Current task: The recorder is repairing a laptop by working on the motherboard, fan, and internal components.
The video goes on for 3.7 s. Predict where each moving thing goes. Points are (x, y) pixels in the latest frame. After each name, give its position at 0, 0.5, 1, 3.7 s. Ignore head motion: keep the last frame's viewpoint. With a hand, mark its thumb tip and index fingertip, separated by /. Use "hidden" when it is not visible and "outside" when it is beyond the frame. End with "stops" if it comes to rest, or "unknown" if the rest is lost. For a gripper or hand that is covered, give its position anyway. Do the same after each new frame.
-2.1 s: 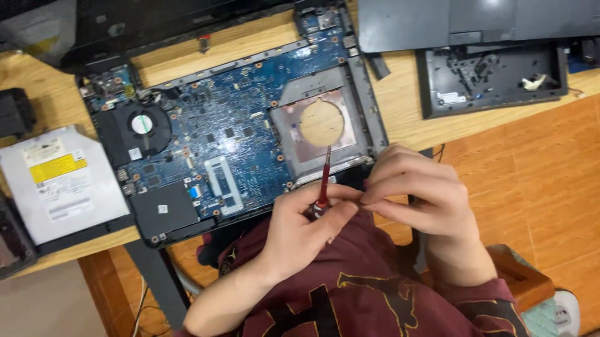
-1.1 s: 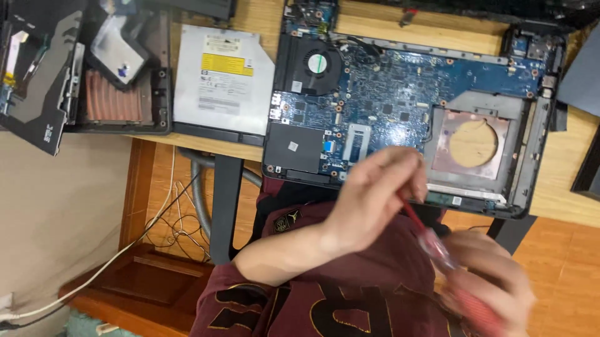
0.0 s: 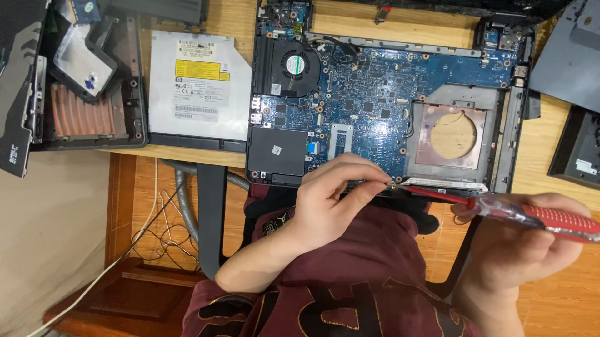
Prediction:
red-handled screwdriver: (506, 210) (497, 202) outside outside
tiny screw: (389, 185) (383, 199) hidden hidden
left hand: (379, 186)/(380, 176) (393, 212)/(393, 175) (311, 105)/(291, 63) (276, 5)/outside
right hand: (541, 215)/(526, 197) (501, 203)/(495, 197) outside outside

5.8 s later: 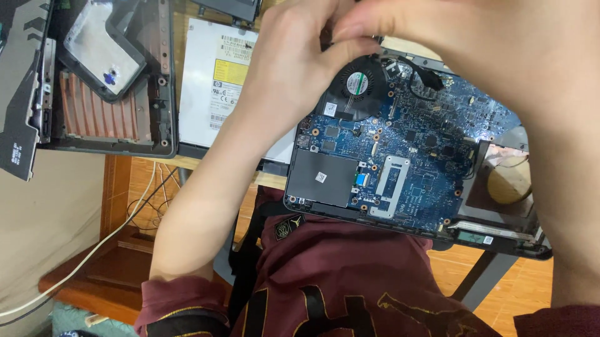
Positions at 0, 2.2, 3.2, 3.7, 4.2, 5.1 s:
black flat display cable: (427, 78) (427, 78) (403, 121) (410, 124) (405, 114) (413, 128)
left hand: (374, 49)/(353, 17) (376, 85)/(391, 58) (375, 104)/(386, 93) (386, 142)/(400, 94) (376, 135)/(384, 123) (367, 132)/(389, 108)

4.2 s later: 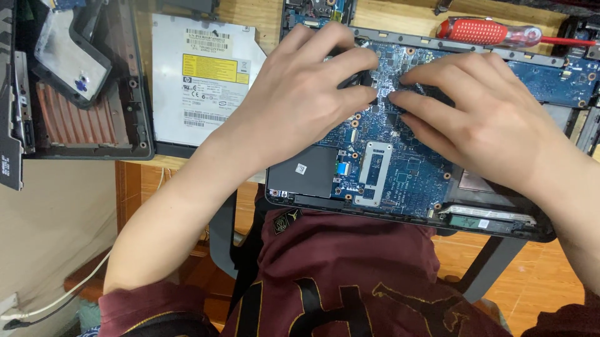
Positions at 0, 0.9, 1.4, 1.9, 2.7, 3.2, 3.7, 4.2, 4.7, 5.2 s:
black flat display cable: (362, 81) (373, 95) (374, 95) (377, 96) (372, 96) (375, 101) (373, 91) (367, 81) (372, 83) (369, 89)
left hand: (351, 110)/(359, 96) (344, 108)/(363, 80) (347, 109)/(363, 85) (360, 109)/(367, 85) (356, 112)/(361, 87) (336, 122)/(350, 89) (334, 115)/(356, 91) (352, 105)/(372, 86) (332, 97)/(365, 86) (334, 94)/(364, 75)
right hand: (409, 125)/(399, 98) (408, 126)/(396, 101) (406, 125)/(396, 102) (409, 125)/(397, 102) (408, 124)/(395, 100) (403, 139)/(377, 116) (416, 119)/(382, 101) (417, 123)/(377, 105) (426, 126)/(380, 105) (433, 111)/(392, 98)

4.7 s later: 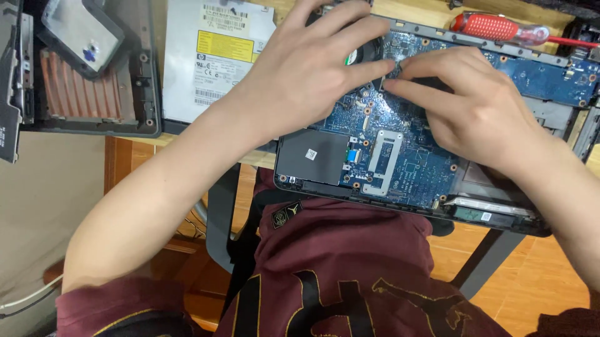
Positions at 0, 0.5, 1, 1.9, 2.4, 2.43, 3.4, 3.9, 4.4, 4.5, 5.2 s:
left hand: (341, 76)/(375, 65) (345, 71)/(377, 50) (346, 92)/(346, 86) (359, 93)/(356, 82) (353, 98)/(367, 71) (353, 96)/(368, 70) (355, 101)/(351, 88) (351, 102)/(351, 90) (351, 101)/(350, 90) (351, 101)/(348, 92) (357, 107)/(349, 91)
right hand: (433, 108)/(390, 84) (442, 93)/(402, 78) (426, 98)/(388, 81) (419, 113)/(387, 95) (412, 119)/(382, 101) (411, 118)/(381, 101) (409, 118)/(381, 104) (380, 120)/(379, 105) (378, 121)/(374, 108) (373, 117)/(376, 104) (374, 108)/(386, 94)

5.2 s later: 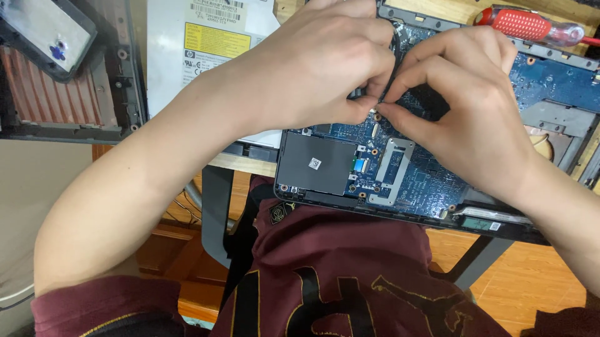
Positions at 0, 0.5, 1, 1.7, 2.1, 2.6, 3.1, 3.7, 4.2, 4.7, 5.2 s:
thin fan wire with white plug: (377, 105) (383, 106) (384, 105) (375, 107) (375, 105) (376, 108) (373, 118) (368, 110) stops
left hand: (368, 111)/(361, 95) (365, 110)/(362, 100) (367, 107)/(363, 98) (365, 104)/(363, 98) (367, 90)/(367, 89) (344, 126)/(344, 108) (341, 120)/(344, 107) (336, 124)/(348, 106) (336, 117)/(341, 103) (336, 123)/(344, 107) (340, 122)/(348, 106)
right hand: (387, 113)/(401, 100) (396, 121)/(400, 106) (399, 120)/(401, 106) (385, 122)/(391, 108) (376, 118)/(385, 105) (375, 117)/(382, 105) (380, 126)/(382, 109) (385, 133)/(374, 118) (393, 136)/(372, 118) stops

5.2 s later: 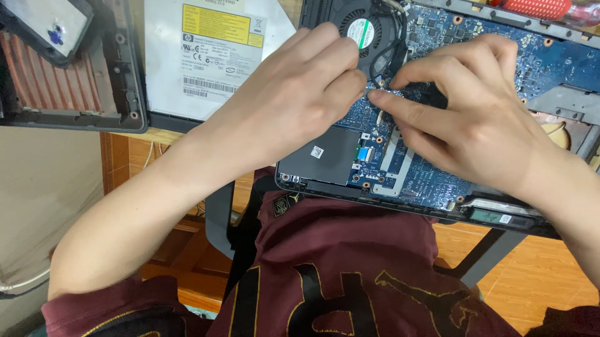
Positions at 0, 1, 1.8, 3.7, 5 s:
thin fan wire with white plug: (373, 83) (370, 83) (375, 81) (400, 58) (400, 58)
left hand: (342, 102)/(351, 83) (333, 105)/(339, 91) (335, 97)/(346, 84) (294, 227)/(288, 226) unknown
right hand: (400, 119)/(377, 101) (415, 120)/(374, 101) (419, 122)/(376, 96) (426, 268)/(406, 264) (423, 284)/(399, 275)

